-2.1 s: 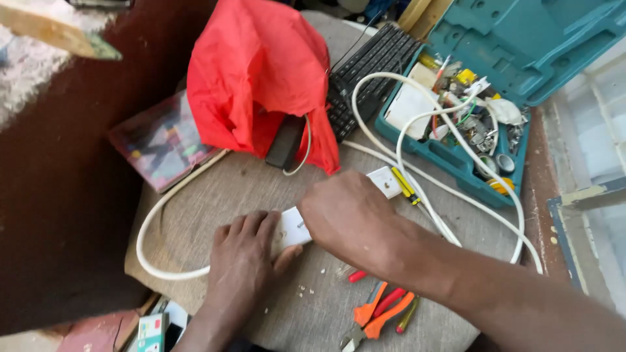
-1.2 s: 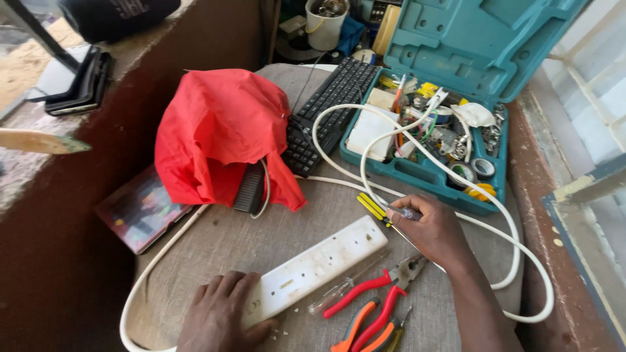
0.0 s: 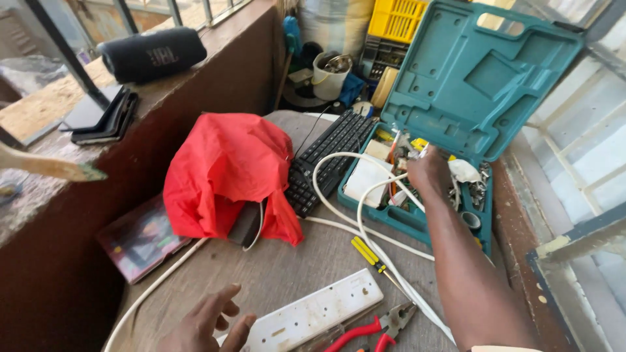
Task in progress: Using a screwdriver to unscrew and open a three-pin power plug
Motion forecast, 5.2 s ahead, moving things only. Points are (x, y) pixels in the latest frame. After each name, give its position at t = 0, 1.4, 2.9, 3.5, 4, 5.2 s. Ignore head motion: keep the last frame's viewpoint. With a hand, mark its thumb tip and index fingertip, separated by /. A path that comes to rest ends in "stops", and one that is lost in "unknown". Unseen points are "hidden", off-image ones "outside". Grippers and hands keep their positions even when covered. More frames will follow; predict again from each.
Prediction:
white three-pin plug with cord: hidden (195, 316) (223, 287) (226, 287) (227, 285) (221, 284)
small blue-handled screwdriver: hidden (272, 292) (255, 314) (238, 308) (234, 295) (373, 241)
left hand: (250, 318)/(237, 288) (217, 335)/(211, 289) (240, 303)/(237, 270) (239, 303)/(238, 273) (241, 298)/(237, 269) (239, 297)/(233, 270)
right hand: (412, 161)/(425, 152) (244, 312)/(260, 324) (244, 328)/(250, 303) (221, 317)/(226, 299) (230, 308)/(224, 294) (362, 248)/(362, 234)

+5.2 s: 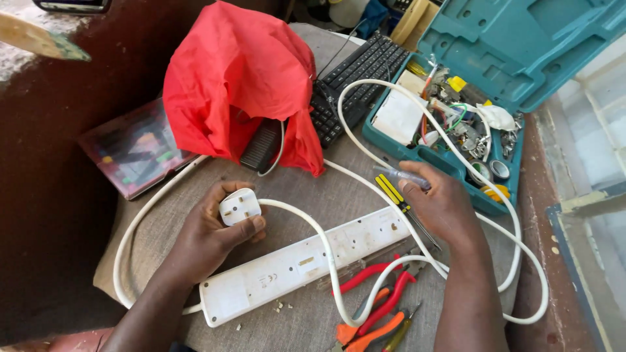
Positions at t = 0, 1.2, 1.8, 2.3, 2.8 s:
white three-pin plug with cord: (240, 207) (219, 255) (116, 238) (167, 257) (179, 264)
small blue-handled screwdriver: (408, 178) (423, 196) stops
clear tester screwdriver: (350, 273) (336, 281) (403, 190) (328, 206) (275, 245)
left hand: (261, 222)/(252, 194) (253, 273)/(221, 223) (6, 250)/(167, 218) (123, 240)/(191, 240) (128, 240)/(199, 245)
right hand: (403, 182)/(399, 168) (346, 295)/(332, 285) (390, 203)/(404, 178) (342, 207)/(356, 166) (293, 261)/(318, 239)

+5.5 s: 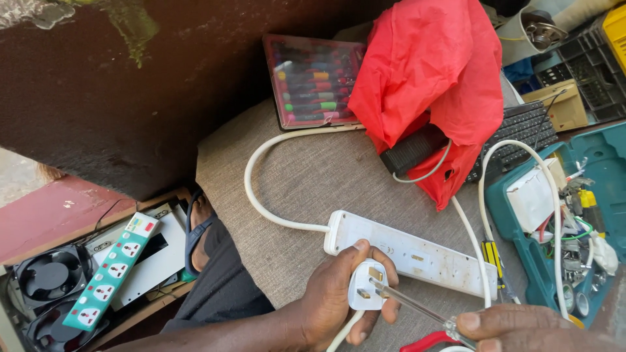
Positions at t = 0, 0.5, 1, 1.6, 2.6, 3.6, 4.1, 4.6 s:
white three-pin plug with cord: (368, 286) (383, 295) (383, 291) (387, 289) (383, 301) (395, 298) (395, 295) (379, 288)
clear tester screwdriver: (435, 319) hidden hidden (428, 337) (425, 348) (434, 342) (413, 327) (420, 331)
left hand: (366, 240)/(395, 281) (376, 249)/(403, 282) (397, 295)/(381, 290) (398, 276)/(380, 283) (397, 287)/(378, 284) (410, 287)/(386, 296) (402, 282)/(384, 291) (411, 294)/(380, 292)

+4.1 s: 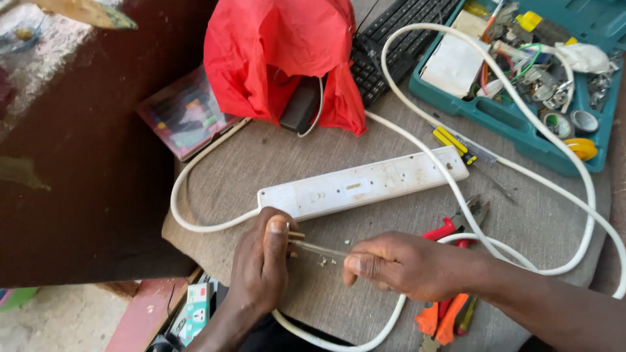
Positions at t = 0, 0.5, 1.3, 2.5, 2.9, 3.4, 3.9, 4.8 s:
white three-pin plug with cord: (288, 239) (272, 241) (262, 246) (268, 250) (268, 247) (271, 255) (269, 256) (264, 251)
clear tester screwdriver: (337, 254) (336, 254) (340, 264) (346, 256) (346, 253) (344, 264) (345, 264) (340, 275)
left hand: (271, 226)/(291, 240) (294, 230)/(290, 243) (299, 241)/(283, 242) (250, 221)/(282, 240) (250, 220)/(283, 238) (262, 224)/(286, 245) (256, 224)/(281, 243) (245, 221)/(281, 241)
right hand: (345, 268)/(352, 292) (344, 270)/(348, 238) (367, 262)/(346, 285) (371, 277)/(357, 246) (388, 242)/(362, 251) (371, 285)/(363, 254) (369, 283)/(362, 260) (357, 312)/(345, 264)

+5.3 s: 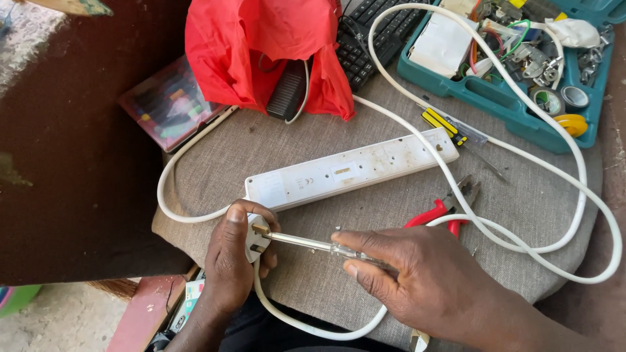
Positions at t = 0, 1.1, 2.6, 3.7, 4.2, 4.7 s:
white three-pin plug with cord: (256, 237) (266, 248) (256, 241) (276, 239) stops
clear tester screwdriver: (333, 248) (332, 256) (332, 250) (359, 244) (357, 246) (359, 251)
left hand: (236, 209)/(273, 224) (252, 214)/(277, 237) (236, 210)/(270, 227) (258, 205)/(291, 229) (268, 207)/(292, 227) (272, 208)/(291, 224)
right hand: (350, 271)/(335, 242) (344, 272)/(336, 250) (358, 254)/(339, 257) (377, 263)/(375, 228) (375, 275)/(388, 243) (380, 274)/(380, 240)

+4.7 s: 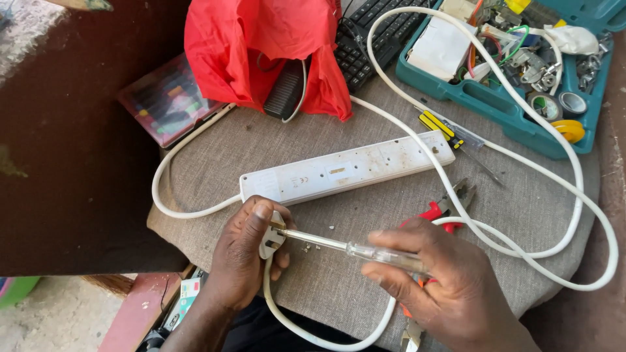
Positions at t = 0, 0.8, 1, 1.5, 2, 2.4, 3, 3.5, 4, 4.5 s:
white three-pin plug with cord: (272, 235) (271, 230) (270, 233) (269, 230) (272, 228) (299, 225) (328, 229) (329, 231) stops
clear tester screwdriver: (350, 248) (346, 242) (346, 245) (346, 242) (363, 238) (340, 241) (370, 211) stops
white plug cover: hidden hidden hidden hidden hidden (287, 218) (299, 232) (278, 224) (282, 243) (279, 244)
left hand: (265, 204)/(285, 220) (261, 200)/(284, 217) (260, 199)/(283, 218) (258, 197)/(283, 217) (248, 192)/(289, 214) (317, 209)/(317, 217) (297, 201)/(318, 218) (298, 206)/(310, 226) (273, 204)/(305, 222) (275, 211)/(304, 222)
right hand: (371, 273)/(372, 239) (389, 254)/(379, 234) (374, 269)/(368, 257) (377, 264)/(374, 228) (383, 262)/(379, 240) (316, 253)/(322, 246) (343, 241)/(337, 238) (346, 242)/(341, 240) (346, 239)/(341, 239) (348, 240)/(341, 232)

